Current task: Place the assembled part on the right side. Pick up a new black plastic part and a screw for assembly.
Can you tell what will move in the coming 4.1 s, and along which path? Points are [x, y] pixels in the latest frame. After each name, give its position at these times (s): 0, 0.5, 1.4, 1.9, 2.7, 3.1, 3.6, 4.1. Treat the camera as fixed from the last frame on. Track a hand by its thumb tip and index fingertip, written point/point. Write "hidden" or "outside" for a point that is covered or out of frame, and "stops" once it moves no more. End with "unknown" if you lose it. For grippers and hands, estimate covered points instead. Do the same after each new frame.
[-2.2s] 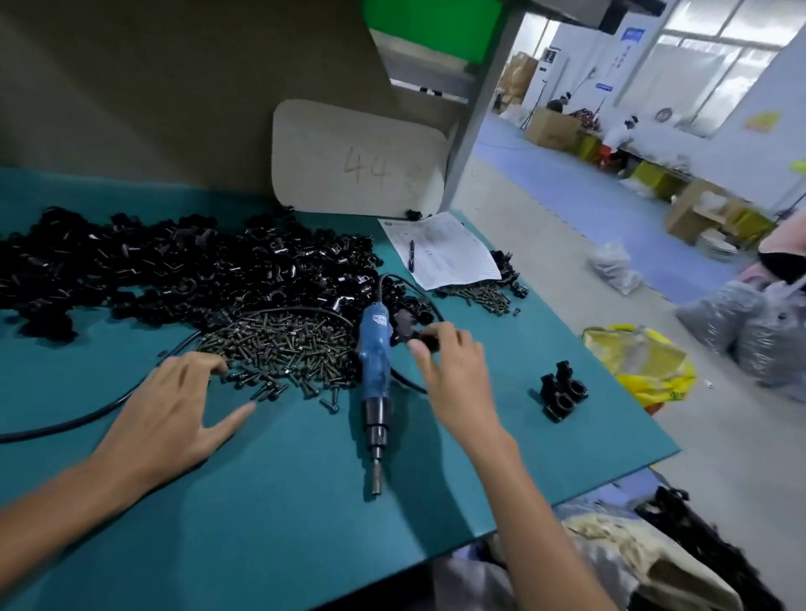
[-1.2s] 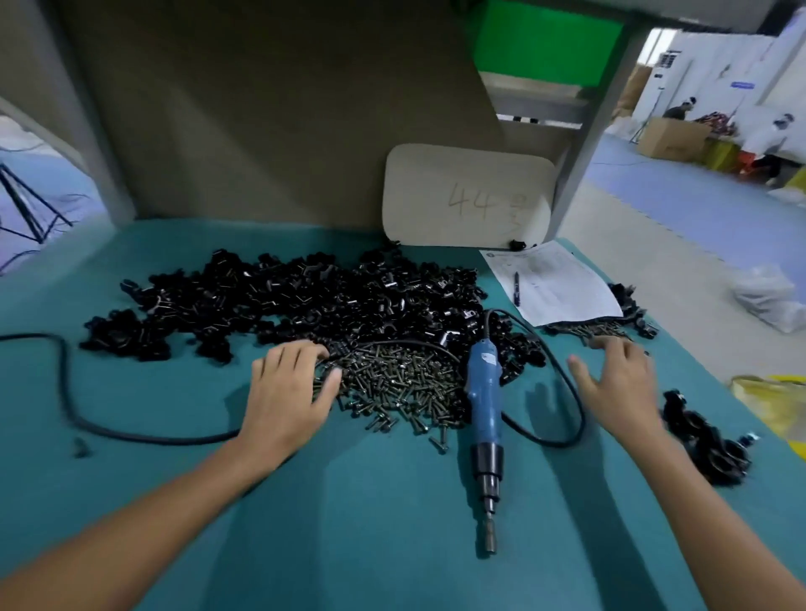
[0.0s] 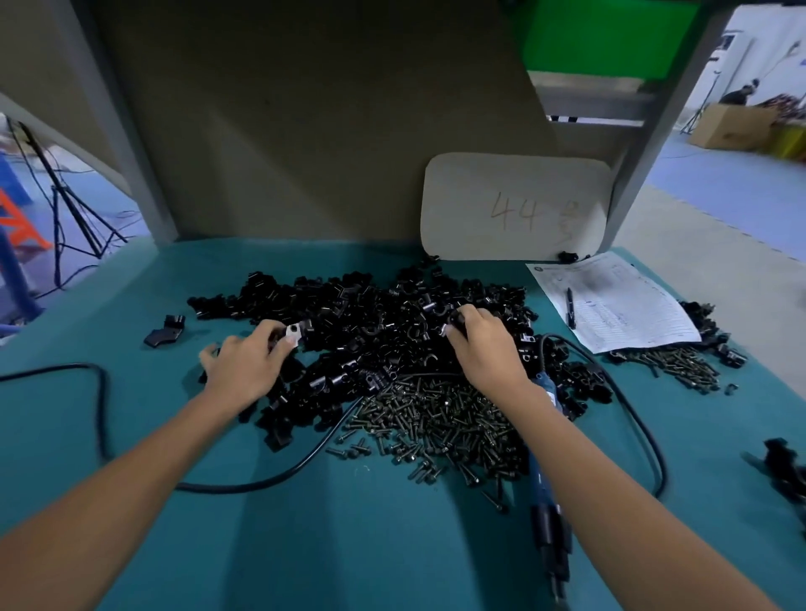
black plastic clamp part: [285, 335] [359, 381] [382, 445] [361, 430] [390, 451] stops
black plastic clamp half: [455, 322] [421, 435] [413, 450] [399, 425] [400, 448] [398, 449] [397, 452] hidden
left hand: [288, 334]/[282, 334] [350, 379]/[374, 361] [390, 452]/[387, 422] [366, 434]/[365, 411] [396, 461]/[391, 429] [398, 465]/[392, 427] [402, 463]/[403, 423] [398, 461]/[393, 423]
right hand: [449, 326]/[459, 320] [406, 424]/[404, 431] [431, 446]/[416, 438] [409, 422]/[409, 400] [407, 442]/[391, 427] [406, 446]/[398, 437] [403, 450]/[402, 442] [451, 451]/[455, 440]

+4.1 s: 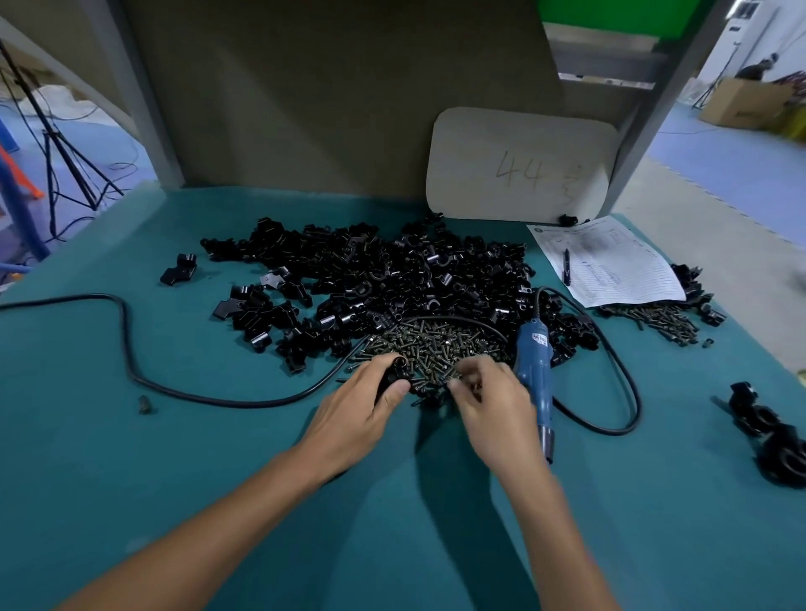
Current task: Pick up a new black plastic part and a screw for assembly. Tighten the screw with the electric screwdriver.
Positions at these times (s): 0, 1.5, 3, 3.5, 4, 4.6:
black plastic clamp part: [394, 375] [404, 383] [400, 383] [410, 394] [416, 399] [407, 393]
small metal screw: [451, 377] [418, 382] hidden [430, 396] [435, 401] [424, 394]
left hand: [406, 380]/[399, 354] [412, 390]/[410, 364] [412, 389]/[409, 360] [419, 399]/[415, 371] [425, 405]/[421, 378] [421, 398]/[417, 378]
right hand: [452, 379]/[455, 370] [417, 365]/[427, 368] [513, 396]/[562, 366] unknown

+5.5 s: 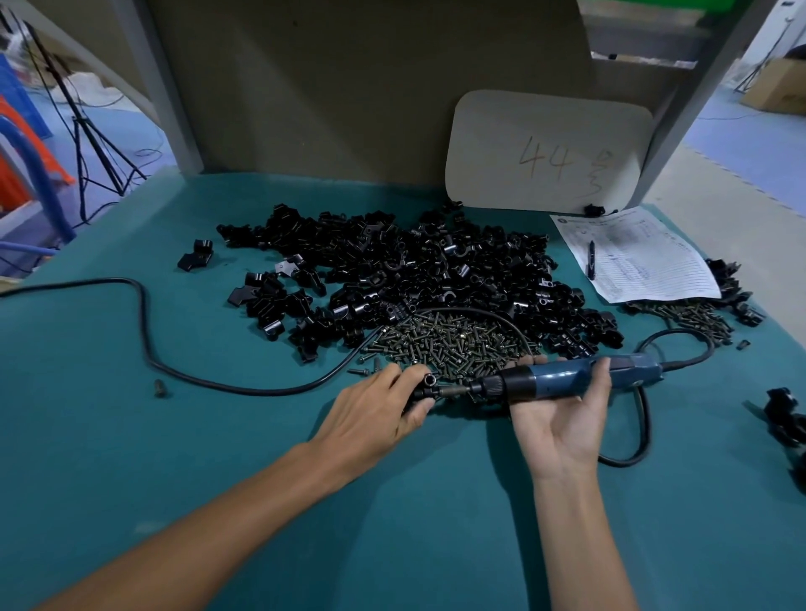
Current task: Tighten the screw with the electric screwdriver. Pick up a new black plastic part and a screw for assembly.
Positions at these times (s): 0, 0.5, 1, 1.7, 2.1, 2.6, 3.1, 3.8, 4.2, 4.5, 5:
blue electric screwdriver: [554, 379] [553, 380] [552, 380] [551, 374] [559, 370] [617, 402] [604, 417] stops
black plastic clamp part: [422, 389] [424, 390] [425, 389] [423, 390] [425, 390] [401, 363] [394, 377] [407, 384] [408, 386] [410, 391] [418, 394]
small metal screw: hidden hidden hidden hidden hidden hidden [505, 401] [437, 376] [435, 377] [431, 383] [432, 384]
left hand: [429, 395]/[424, 368] [431, 396]/[425, 371] [431, 396]/[428, 372] [431, 398]/[423, 375] [434, 399]/[424, 385] [391, 342]/[411, 336] [419, 377]/[408, 338] [424, 385]/[412, 367] [424, 387]/[419, 358] [425, 393]/[425, 365] [429, 403]/[428, 367]
right hand: [599, 351]/[566, 357] [597, 352]/[569, 357] [597, 353]/[566, 356] [595, 349]/[559, 351] [608, 341]/[568, 344] [581, 386]/[620, 374] [507, 404]/[506, 395] [444, 375]/[443, 361] [446, 376]/[441, 363] [438, 381]/[431, 373] [435, 382]/[438, 402]

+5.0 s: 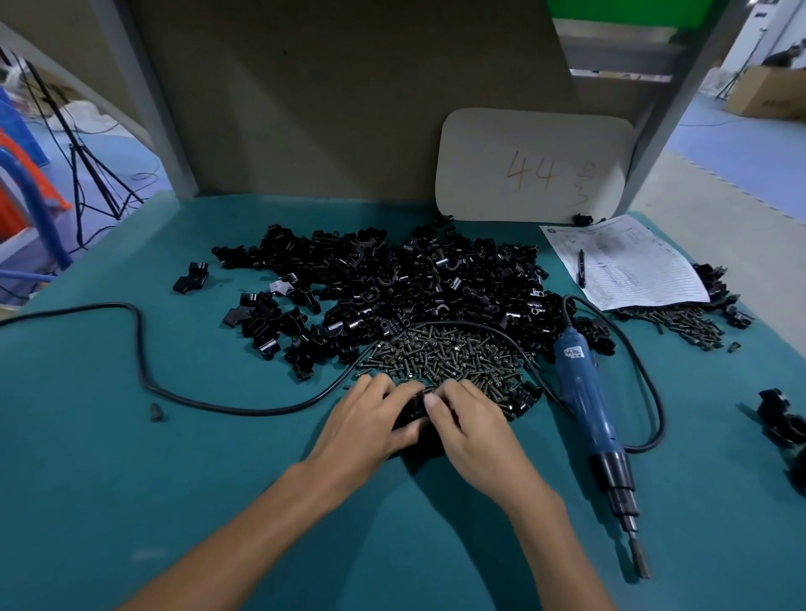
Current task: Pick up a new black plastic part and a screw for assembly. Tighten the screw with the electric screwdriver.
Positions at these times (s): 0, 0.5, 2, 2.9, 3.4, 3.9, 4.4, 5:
blue electric screwdriver: [598, 426] [598, 426] [542, 391] [547, 394] [544, 394] [538, 388] [576, 369] [554, 433]
black plastic clamp part: [413, 408] [414, 411] [411, 429] [404, 430] [400, 431] [398, 432] [381, 426] [495, 389]
small metal screw: [427, 398] hidden [426, 423] hidden hidden hidden hidden hidden
left hand: [424, 417]/[423, 381] [427, 415]/[416, 398] [425, 443]/[402, 430] [420, 437]/[394, 427] [420, 435]/[394, 427] [420, 434]/[392, 427] [419, 430]/[384, 433] [508, 393]/[490, 358]
right hand: [429, 396]/[433, 416] [455, 377]/[472, 411] [578, 348]/[555, 364] [567, 355]/[564, 372] [564, 357]/[561, 370] [561, 350]/[560, 361] [572, 328]/[593, 337] [485, 370]/[481, 347]

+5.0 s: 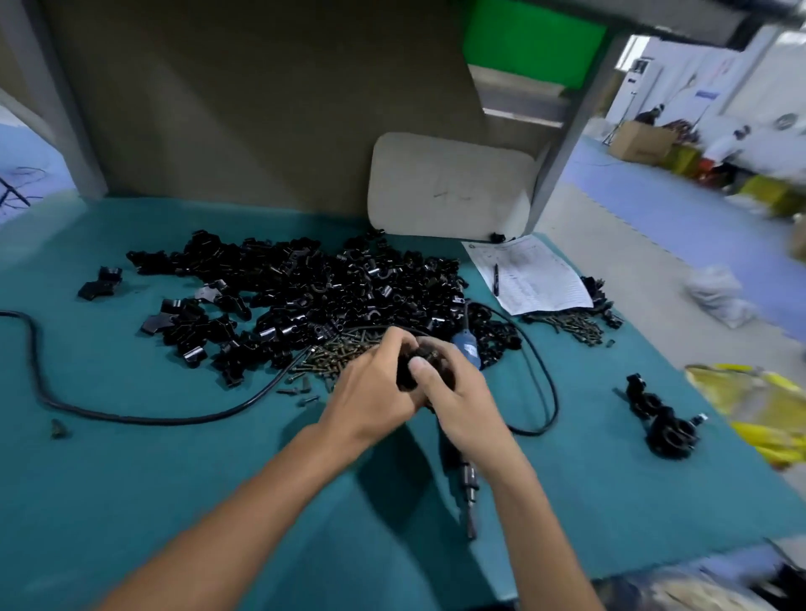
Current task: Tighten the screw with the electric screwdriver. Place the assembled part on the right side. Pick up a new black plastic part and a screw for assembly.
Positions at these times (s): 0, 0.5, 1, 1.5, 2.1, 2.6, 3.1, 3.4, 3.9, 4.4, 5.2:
black plastic clamp part: [417, 368] [714, 471] [679, 476] stops
black plastic clamp part: hidden hidden [232, 333] [284, 340] [322, 378] [322, 386] [321, 406] [334, 401] [336, 362] [345, 365] [358, 364]
black plastic clamp half: hidden hidden hidden hidden hidden [372, 309] [381, 330] [373, 361] [374, 366] [367, 360] [367, 358]
left hand: [431, 383]/[416, 352] [264, 342]/[232, 327] [261, 339]/[245, 329] [279, 307]/[299, 324] [355, 381]/[341, 354] [347, 385]/[342, 373] [317, 324]/[330, 365] [358, 375]/[336, 366] [357, 376]/[348, 330] [366, 367]/[368, 337] [376, 371]/[383, 340]
right hand: [412, 362]/[408, 343] [681, 465]/[710, 468] [511, 393]/[516, 370] [394, 366]/[383, 354] [379, 376]/[378, 374] [384, 313]/[369, 302] [379, 326]/[376, 316] [373, 357]/[363, 353] [377, 358]/[363, 343] [379, 357]/[362, 340] [374, 363]/[375, 358]

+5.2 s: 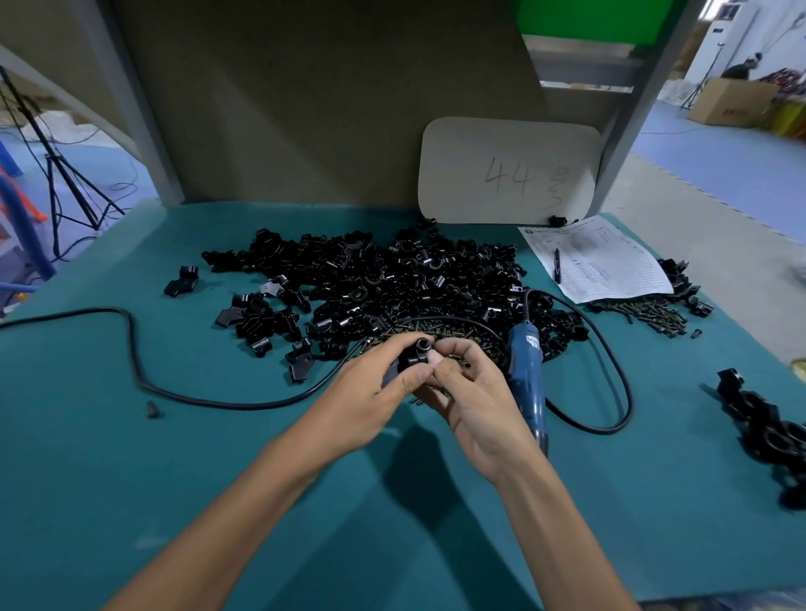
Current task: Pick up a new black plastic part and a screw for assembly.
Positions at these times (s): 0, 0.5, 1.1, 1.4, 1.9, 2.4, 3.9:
blue electric screwdriver: [529, 401] [529, 401] [529, 401] [529, 401] [529, 401] [529, 401] [530, 363]
black plastic clamp part: [413, 355] [411, 360] [384, 375] [387, 380] [398, 381] [394, 380] [406, 387]
small metal screw: hidden hidden [423, 375] [428, 363] [408, 366] [408, 373] [424, 387]
left hand: [432, 363]/[438, 332] [425, 368]/[429, 349] [396, 377]/[394, 354] [400, 383]/[396, 359] [406, 386]/[403, 361] [404, 387]/[404, 363] [416, 392]/[413, 375]
right hand: [429, 354]/[430, 349] [428, 357]/[430, 357] [436, 385]/[425, 370] [430, 355]/[427, 370] [407, 356]/[413, 367] [408, 365]/[416, 390] [579, 338]/[540, 340]

